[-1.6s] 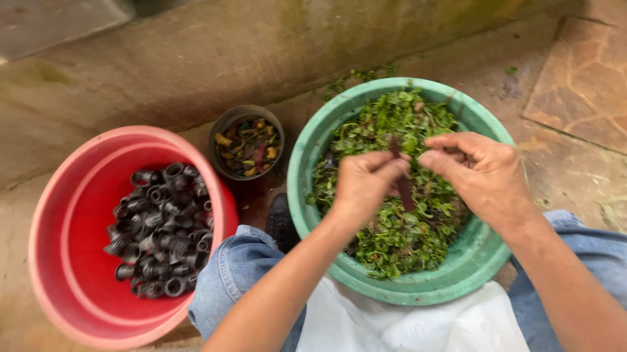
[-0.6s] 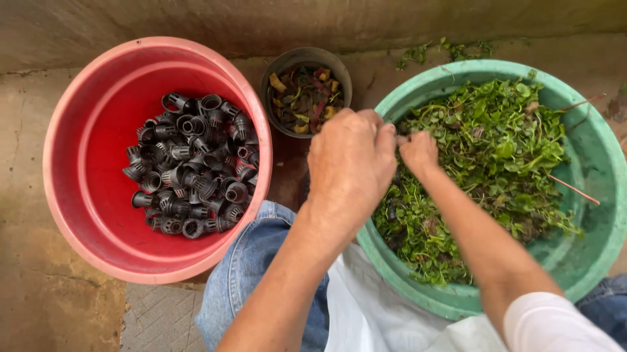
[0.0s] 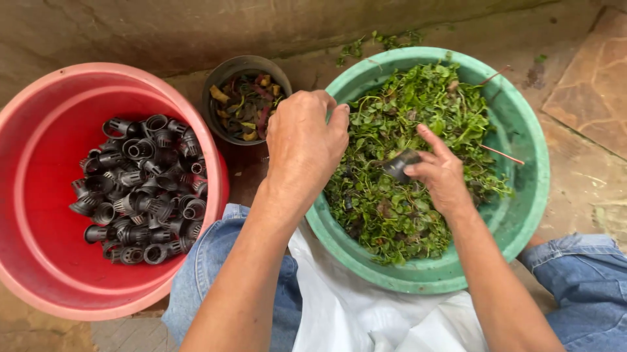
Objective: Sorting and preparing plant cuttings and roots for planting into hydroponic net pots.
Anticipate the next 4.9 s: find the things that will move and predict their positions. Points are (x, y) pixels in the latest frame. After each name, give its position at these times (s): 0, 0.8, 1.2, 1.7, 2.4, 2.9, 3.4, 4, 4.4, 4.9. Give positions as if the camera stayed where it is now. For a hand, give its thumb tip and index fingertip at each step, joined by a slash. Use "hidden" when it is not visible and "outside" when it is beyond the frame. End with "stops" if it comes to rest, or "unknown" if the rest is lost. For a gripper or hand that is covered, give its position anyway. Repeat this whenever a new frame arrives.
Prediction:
black plastic net pot: (401, 166) (457, 182) (451, 168) (452, 167) (404, 126) (458, 158) (452, 151) (540, 179) (476, 242) hidden
thin brown root strand: hidden (460, 180) (454, 171) (485, 173) (585, 208) hidden hidden hidden hidden hidden
left hand: (344, 106)/(332, 108) (429, 188)/(446, 159) (424, 182)/(435, 141) (424, 180)/(435, 139) (369, 113)/(388, 103) (420, 132)/(432, 155) (420, 121)/(436, 150) (431, 115)/(430, 120) (184, 55)/(187, 36) (260, 32)/(267, 42)
right hand: (411, 170)/(420, 127) (494, 178)/(491, 169) (485, 161)/(483, 143) (523, 171)/(521, 162) outside (472, 170)/(475, 137) (495, 159)/(502, 134) (533, 191)/(554, 169) (476, 238)/(486, 227) (363, 128)/(363, 125)

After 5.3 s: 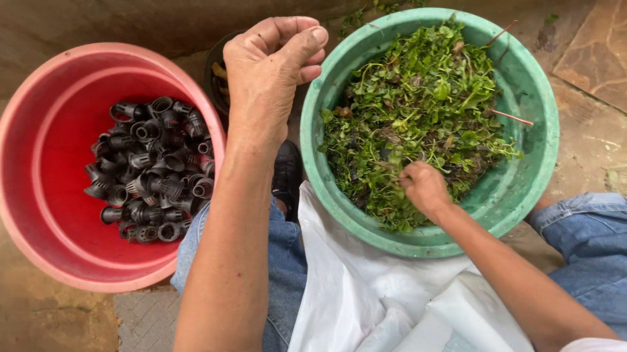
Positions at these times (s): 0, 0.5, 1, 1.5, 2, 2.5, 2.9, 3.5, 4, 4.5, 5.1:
tangled brown root clump: hidden (395, 141) (414, 174) (466, 164) (459, 151) (479, 155) (474, 155) (458, 150) (458, 154) (448, 158) (472, 153)
left hand: (319, 32)/(316, 26) (360, 49)/(362, 45) (402, 117)/(402, 111) (453, 150)/(456, 152) (447, 131)/(449, 135) (470, 168)/(466, 172) (467, 173)/(463, 173) (419, 140)/(423, 141) (442, 137)/(447, 140) (444, 133)/(449, 141) (466, 163)/(459, 162)
right hand: (405, 181)/(402, 173) (455, 127)/(464, 111) (438, 184)/(433, 180) (515, 166)/(501, 153) (459, 171)/(457, 165) (505, 162)/(500, 152) (483, 168)/(480, 161) (517, 164)/(508, 163) (511, 162)/(507, 126) (473, 176)/(471, 156) (476, 166)/(474, 160)

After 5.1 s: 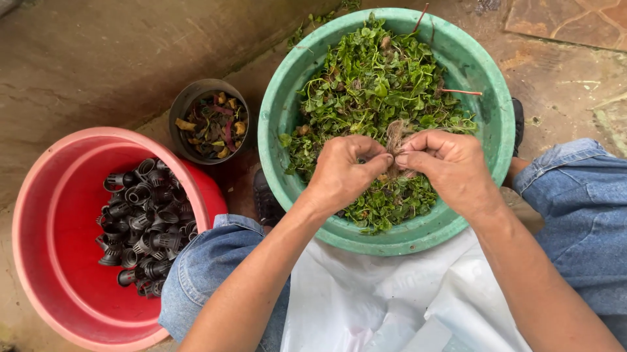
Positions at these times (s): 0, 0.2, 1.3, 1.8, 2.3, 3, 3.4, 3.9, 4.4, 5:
tangled brown root clump: (396, 149) (400, 148) (370, 89) (334, 72) stops
small leafy cutting with reddish stems: hidden hidden hidden (388, 169) (373, 167) (385, 161) (403, 164) (425, 133) (384, 63) (384, 63)
leafy cutting with brown root plug: hidden hidden hidden hidden hidden hidden hidden hidden (447, 134) (443, 150)
left hand: (388, 160)/(384, 161) (389, 161)/(386, 161) (292, 94)/(294, 87) (253, 89)/(260, 78) (268, 98)/(274, 90) (309, 123)/(313, 112) (364, 159)/(373, 142) (360, 173)/(349, 111) (323, 137)/(322, 109) (330, 141)/(326, 118)
right hand: (403, 159)/(400, 155) (418, 146)/(418, 145) (385, 85)/(372, 74) (378, 143)/(372, 142) (383, 154)/(378, 151) (409, 160)/(395, 148) (431, 153)/(411, 144) (456, 123)/(431, 110) (422, 62)/(415, 54) (455, 144)/(449, 141)

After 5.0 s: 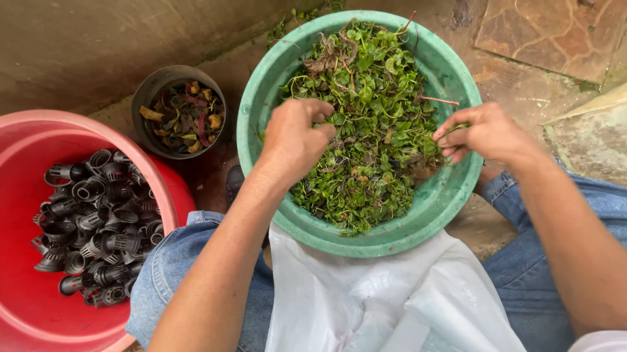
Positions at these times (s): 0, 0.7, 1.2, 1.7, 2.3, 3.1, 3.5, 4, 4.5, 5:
leafy cutting with brown root plug: (434, 145) (399, 97) (416, 118) (403, 112) (354, 55) (346, 61) stops
broad-leaved cutting with long root: hidden hidden hidden hidden hidden hidden hidden (359, 141) (407, 106) (459, 61)
brown fibrous root strip: hidden hidden hidden hidden hidden hidden hidden (312, 148) (330, 132) (314, 139)
left hand: (329, 129)/(326, 106) (387, 127)/(397, 140) (392, 139)/(396, 139) (383, 136)/(389, 130) (291, 118)/(279, 104) (254, 93)/(241, 82) (259, 91)/(245, 85) (262, 98)/(253, 93) (325, 148)/(335, 98) (319, 137)/(330, 126)
right hand: (445, 141)/(438, 137) (420, 135)/(412, 128) (422, 136)/(423, 140) (443, 125)/(449, 113) (372, 71)/(367, 55) (306, 119)/(309, 117) (290, 159)/(295, 154) (361, 127)/(349, 127) (414, 81)/(387, 103) (488, 33)/(464, 37)

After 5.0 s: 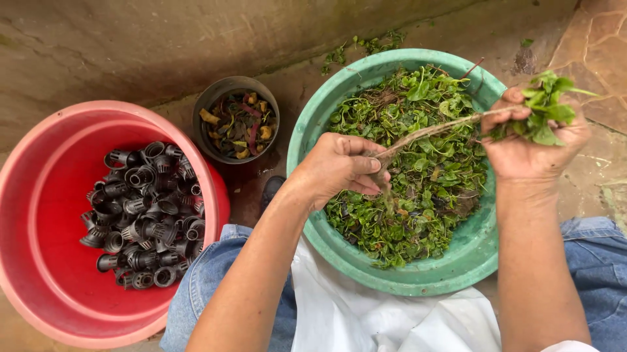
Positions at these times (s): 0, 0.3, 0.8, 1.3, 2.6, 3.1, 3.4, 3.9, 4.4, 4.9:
broad-leaved cutting with long root: (529, 111) (437, 105) stops
brown fibrous root strip: (378, 168) (386, 157) (402, 157) (406, 153) (424, 182) (427, 187) (416, 177) (421, 83) stops
left hand: (377, 165)/(387, 154) (383, 148)/(394, 145) (388, 162)/(402, 150) (398, 135)/(405, 142) (449, 172)/(465, 169) (429, 193)/(433, 193) (413, 184)/(420, 175) (312, 85)/(306, 64) (292, 113)/(298, 95) (384, 162)/(380, 148)
right hand: (570, 91)/(543, 91) (456, 125)/(458, 116) (429, 161)/(425, 156) (442, 177)/(437, 155) (453, 194)/(440, 183) (482, 189)/(473, 184) (469, 182)/(462, 178) (375, 129)/(370, 126) (329, 140)/(337, 142) (418, 163)/(417, 154)

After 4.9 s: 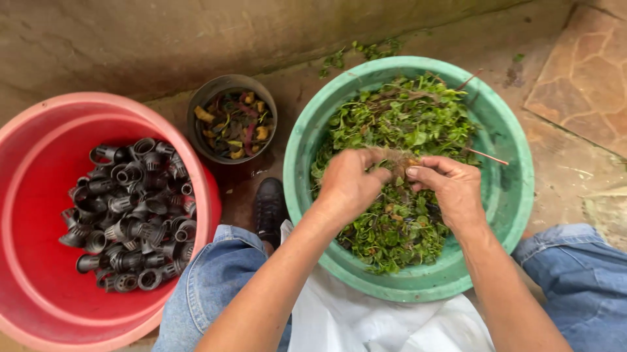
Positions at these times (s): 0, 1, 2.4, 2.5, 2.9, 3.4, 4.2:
pale stringy root tuft: (394, 159) (456, 172) (407, 96) stops
yellow-brown sponge plug: (408, 167) (382, 155) (442, 173) (445, 172) (434, 171) (446, 187) (449, 175)
left hand: (384, 170)/(380, 156) (380, 154)/(397, 129) (439, 158)/(442, 174) (440, 168)/(441, 176) (425, 175)/(428, 169) (443, 193)/(443, 192) (434, 175)/(442, 169)
right hand: (415, 171)/(414, 162) (493, 170)/(474, 159) (451, 197)/(464, 174) (451, 200)/(456, 181) (501, 166)/(492, 164) (462, 185)/(459, 167) (524, 170)/(531, 146)

